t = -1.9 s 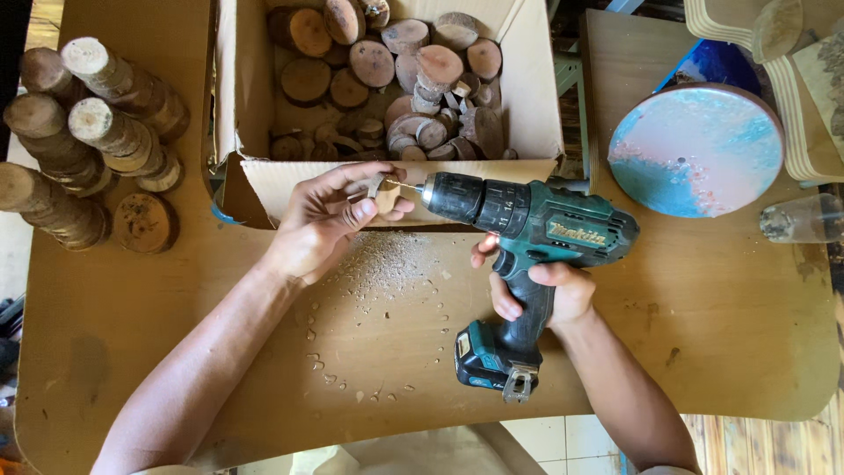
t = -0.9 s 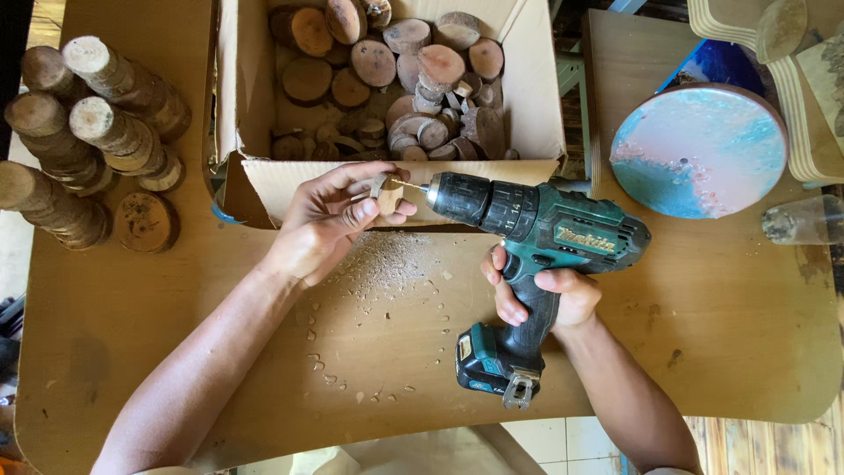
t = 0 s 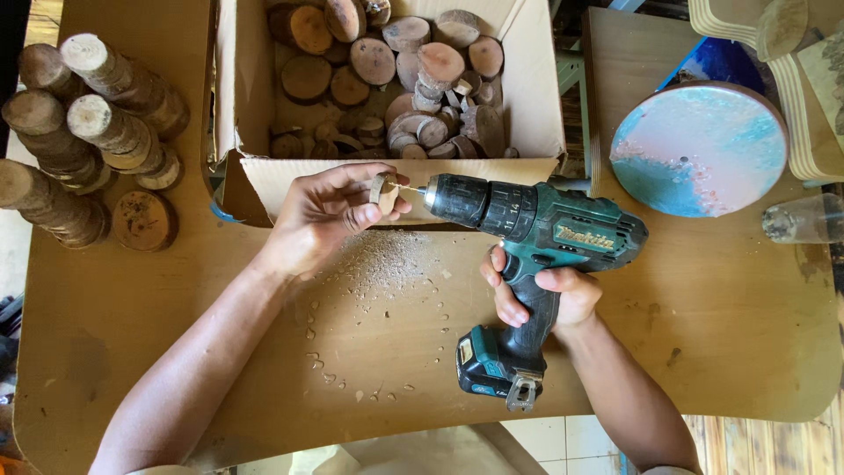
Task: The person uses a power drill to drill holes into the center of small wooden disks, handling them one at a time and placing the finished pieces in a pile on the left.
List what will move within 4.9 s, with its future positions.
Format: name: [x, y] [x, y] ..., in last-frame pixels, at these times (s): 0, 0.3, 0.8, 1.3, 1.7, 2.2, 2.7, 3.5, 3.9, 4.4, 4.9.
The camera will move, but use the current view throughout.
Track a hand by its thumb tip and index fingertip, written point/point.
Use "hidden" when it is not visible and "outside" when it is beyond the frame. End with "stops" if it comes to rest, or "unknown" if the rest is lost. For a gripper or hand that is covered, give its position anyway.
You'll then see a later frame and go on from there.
teal Makita cordless drill: [545, 237] [545, 240] [545, 239] [536, 218] [516, 189] [519, 193] [516, 195] [511, 197] [510, 198] [510, 198] [507, 206]
small wooden disk: [384, 193] [384, 194] [385, 195] [366, 186] [348, 174] [353, 181] [355, 185] [356, 189] [357, 190] [356, 192] [365, 196]
left hand: [385, 214]/[394, 172] [380, 210]/[397, 172] [380, 213]/[394, 173] [375, 213]/[375, 165] [358, 196]/[352, 154] [365, 203]/[362, 160] [368, 208]/[368, 162] [366, 209]/[365, 165] [364, 209]/[363, 162] [363, 211]/[365, 164] [368, 215]/[368, 170]
right hand: [544, 285]/[499, 266] [543, 289]/[498, 269] [543, 286]/[498, 267] [541, 262]/[498, 253] [523, 236]/[489, 234] [525, 243]/[492, 236] [524, 246]/[491, 239] [520, 246]/[488, 241] [520, 246]/[488, 241] [519, 246]/[487, 241] [515, 255]/[480, 248]

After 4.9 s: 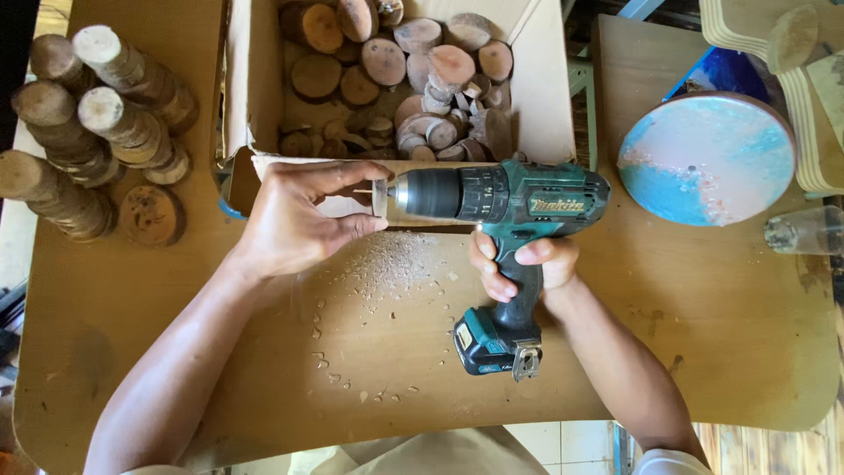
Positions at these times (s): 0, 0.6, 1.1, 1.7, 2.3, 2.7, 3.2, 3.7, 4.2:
teal Makita cordless drill: [518, 211] [542, 206] [522, 222] [489, 230] stops
small wooden disk: [380, 198] [355, 184] [348, 174] [195, 153] outside [35, 64] [39, 52] stops
left hand: [383, 217]/[384, 172] [355, 218]/[367, 168] [329, 191]/[363, 142] [210, 193]/[173, 119] [20, 184]/outside [57, 89]/[7, 35] [51, 71]/[11, 17] [47, 71]/[16, 17] [202, 49]/[166, 5]
right hand: [526, 260]/[490, 252] [547, 257]/[505, 245] [538, 268]/[489, 258] [509, 271]/[465, 269] [511, 271]/[473, 275] [510, 272]/[473, 276] [509, 270]/[472, 276] [510, 270]/[471, 274] [511, 271]/[457, 268]

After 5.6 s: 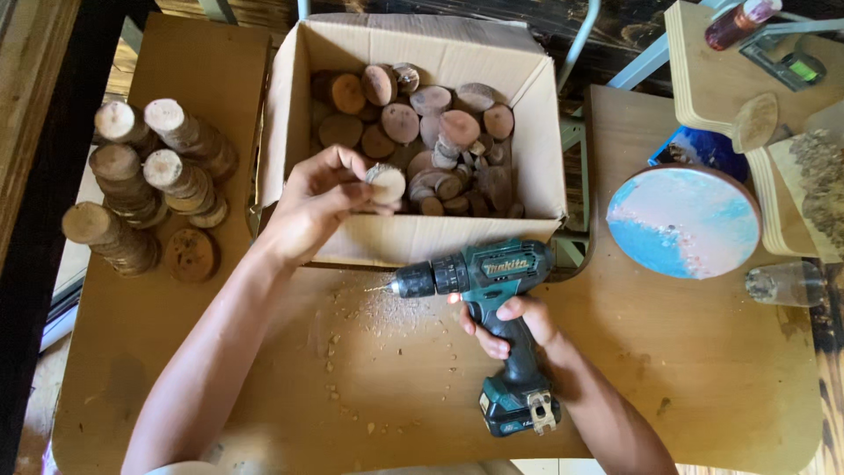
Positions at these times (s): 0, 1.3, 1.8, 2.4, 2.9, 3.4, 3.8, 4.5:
teal Makita cordless drill: [480, 281] [530, 293] [530, 293] [526, 292] [527, 297] [527, 296] [529, 300] [535, 300]
small wooden disk: [385, 185] [395, 264] [397, 263] [396, 258] [396, 260] [394, 258] [393, 259] [394, 266]
left hand: [369, 191]/[368, 178] [386, 280]/[405, 249] [384, 270]/[407, 244] [389, 267]/[403, 238] [384, 268]/[400, 240] [389, 274]/[397, 246] [388, 277]/[394, 246] [394, 288]/[394, 252]
right hand: [506, 317]/[455, 303] [542, 341]/[496, 319] [541, 339]/[494, 322] [525, 338]/[489, 313] [528, 342]/[492, 321] [524, 341]/[491, 305] [529, 344]/[489, 322] [534, 343]/[502, 325]

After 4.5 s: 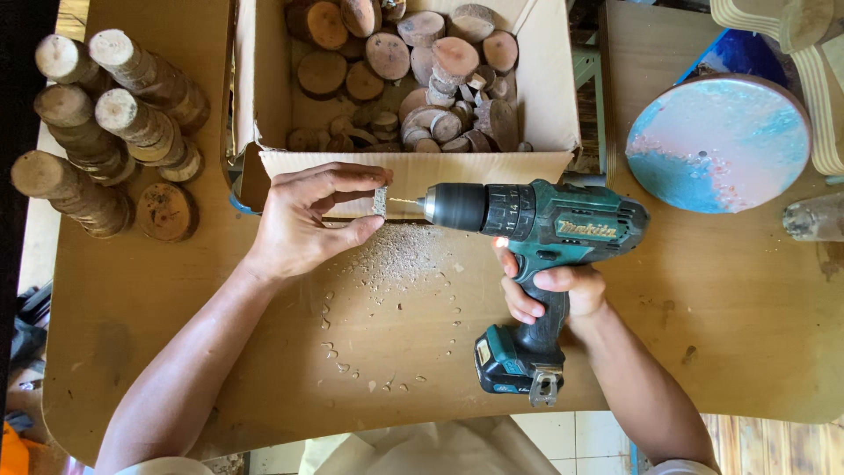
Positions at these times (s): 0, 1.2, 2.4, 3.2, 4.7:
teal Makita cordless drill: [545, 232] [530, 184] [524, 187] [517, 199] [533, 203]
small wooden disk: [380, 202] [367, 179] [369, 183] [380, 194] [356, 183]
left hand: [382, 227]/[380, 186] [371, 199]/[367, 162] [374, 203]/[370, 165] [381, 213]/[377, 179] [363, 201]/[360, 173]
right hand: [544, 280]/[508, 264] [539, 225]/[503, 217] [531, 229]/[497, 222] [526, 242]/[489, 237] [539, 245]/[497, 236]

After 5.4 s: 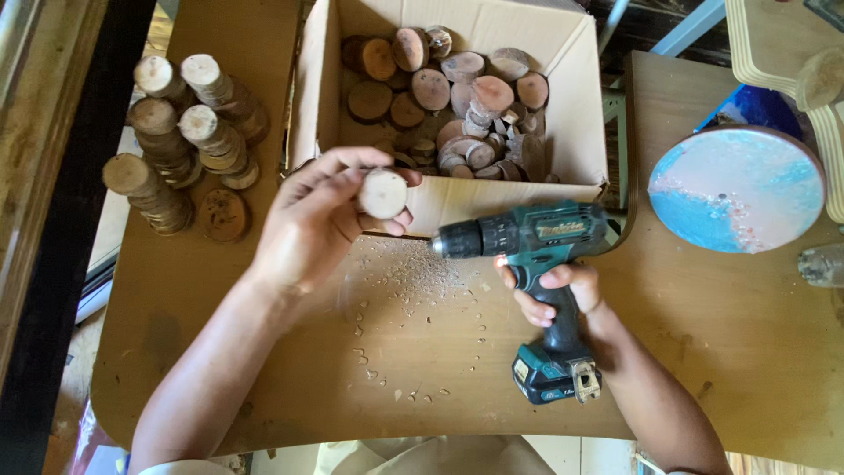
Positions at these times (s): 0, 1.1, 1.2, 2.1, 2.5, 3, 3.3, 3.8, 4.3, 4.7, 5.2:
teal Makita cordless drill: [530, 243] [516, 248] [516, 247] [512, 247] [515, 248] [513, 246] [512, 245] [513, 246] [550, 251] [574, 243] [576, 251]
small wooden disk: [382, 194] [186, 48] [191, 50] [194, 63] stops
small wooden disk: hidden hidden hidden hidden hidden hidden [411, 109] [430, 157] [424, 186] [439, 208] [435, 215]
left hand: [360, 174]/[388, 166] [204, 69]/[173, 16] [211, 68]/[185, 24] [361, 81]/[354, 29] [412, 142]/[390, 142] [427, 135]/[402, 127] [415, 107]/[402, 116] [412, 145]/[420, 142] [408, 183]/[407, 170] [434, 224]/[450, 187] [424, 235]/[447, 201]
right hand: [548, 282]/[502, 271] [537, 284]/[495, 280] [537, 284]/[493, 279] [536, 284]/[490, 275] [541, 276]/[496, 282] [539, 276]/[495, 282] [539, 275]/[497, 281] [541, 276]/[498, 280] [567, 288]/[517, 279] [580, 291]/[533, 261] [586, 293]/[529, 269]

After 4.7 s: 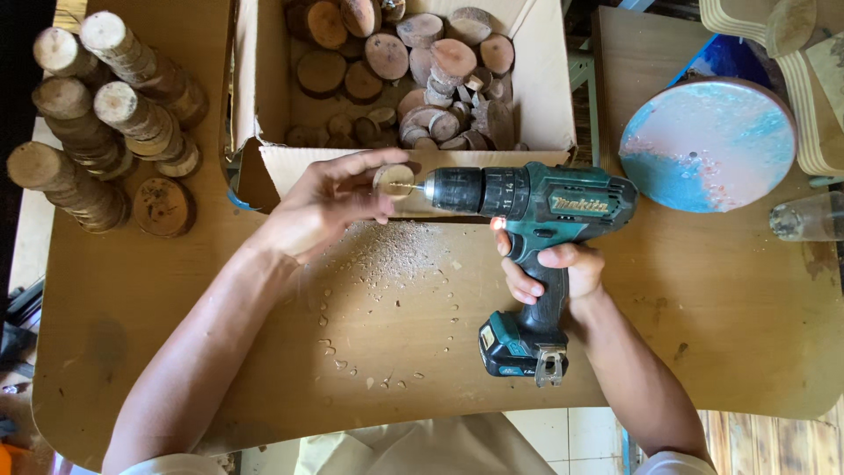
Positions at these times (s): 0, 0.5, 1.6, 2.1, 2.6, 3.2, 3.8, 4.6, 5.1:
teal Makita cordless drill: [539, 211] [541, 220] [556, 237] [554, 238] [554, 237] [552, 236] [552, 241] [547, 240] [546, 237]
left hand: [388, 200]/[404, 159] [380, 212]/[403, 175] [379, 196]/[409, 173] [380, 192]/[408, 169] [381, 192]/[406, 170] [386, 203]/[400, 171] [387, 216]/[400, 177] stops
right hand: [548, 261]/[498, 234] [553, 263]/[494, 242] [550, 293]/[510, 266] [549, 293]/[509, 266] [549, 292]/[508, 265] [548, 289]/[507, 267] [551, 291]/[513, 274] [546, 288]/[514, 275] [543, 285]/[514, 274]

